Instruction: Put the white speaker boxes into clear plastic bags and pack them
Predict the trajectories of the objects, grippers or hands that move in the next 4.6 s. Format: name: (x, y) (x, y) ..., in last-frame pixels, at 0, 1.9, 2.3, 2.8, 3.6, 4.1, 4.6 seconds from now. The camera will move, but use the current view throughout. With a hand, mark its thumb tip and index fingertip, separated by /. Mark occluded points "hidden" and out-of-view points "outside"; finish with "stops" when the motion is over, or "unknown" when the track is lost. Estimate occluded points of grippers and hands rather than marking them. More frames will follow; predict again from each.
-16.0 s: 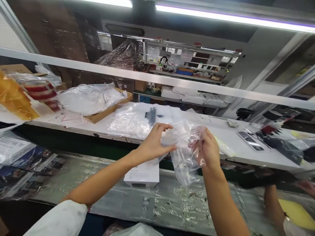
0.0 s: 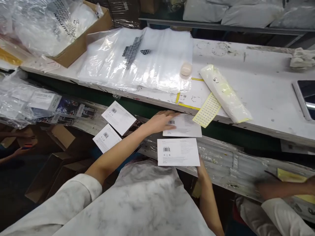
white speaker box: (119, 118) (124, 122) (122, 121) stops
white speaker box: (182, 125) (178, 136) (180, 135) stops
white speaker box: (178, 152) (174, 163) stops
left hand: (174, 127)/(178, 115) (122, 112)/(122, 110) (202, 121)/(199, 124) (204, 121)/(201, 125) (203, 120)/(200, 125) (202, 119)/(199, 125) (166, 123)/(164, 118)
right hand: (197, 150)/(192, 149) (198, 140)/(194, 139) (212, 131)/(211, 130) (204, 125)/(202, 122) (203, 124)/(202, 118) (204, 126)/(205, 118) (180, 139)/(179, 133)

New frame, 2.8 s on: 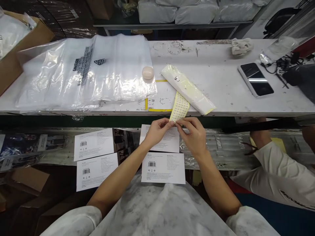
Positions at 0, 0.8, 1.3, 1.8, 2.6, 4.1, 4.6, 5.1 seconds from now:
left hand: (176, 122)/(176, 125) (174, 121)/(175, 125) (174, 120)/(174, 126) (144, 132)/(142, 126) (145, 139)/(143, 130) (171, 125)/(170, 125) (173, 123)/(173, 125) (185, 124)/(183, 123)
right hand: (178, 124)/(176, 122) (177, 125)/(174, 119) (178, 126)/(176, 118) (161, 145)/(158, 139) (154, 139)/(152, 131) (179, 127)/(177, 127) (173, 124)/(172, 125) (188, 124)/(192, 120)

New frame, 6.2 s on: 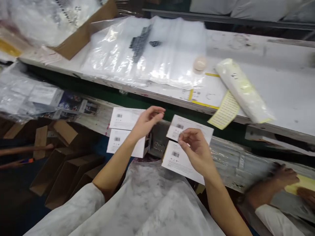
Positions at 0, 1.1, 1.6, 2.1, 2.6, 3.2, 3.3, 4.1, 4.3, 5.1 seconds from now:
white speaker box: (125, 143) (125, 143) (123, 142) (124, 142) (118, 144) (120, 145) (112, 144) (96, 142) stops
clear plastic bag: (145, 51) (145, 51) (145, 51) (145, 51) (145, 51) (145, 51) (145, 51) (141, 54) (124, 48) (123, 154)
left hand: (161, 114)/(162, 112) (113, 125)/(116, 116) (110, 127)/(115, 118) (109, 132)/(113, 125) (106, 135)/(110, 128) (111, 144)/(116, 132) (103, 145)/(110, 133) (83, 48)/(87, 47) (33, 15)/(49, 14) (29, 132)/(48, 134)
right hand: (179, 139)/(183, 133) (122, 120)/(122, 113) (120, 146)/(120, 147) (121, 144)/(122, 146) (120, 142)/(124, 135) (131, 147)/(140, 138) (125, 149)/(134, 138) (95, 61)/(101, 57) (70, 52)/(73, 24) (52, 149)/(72, 138)

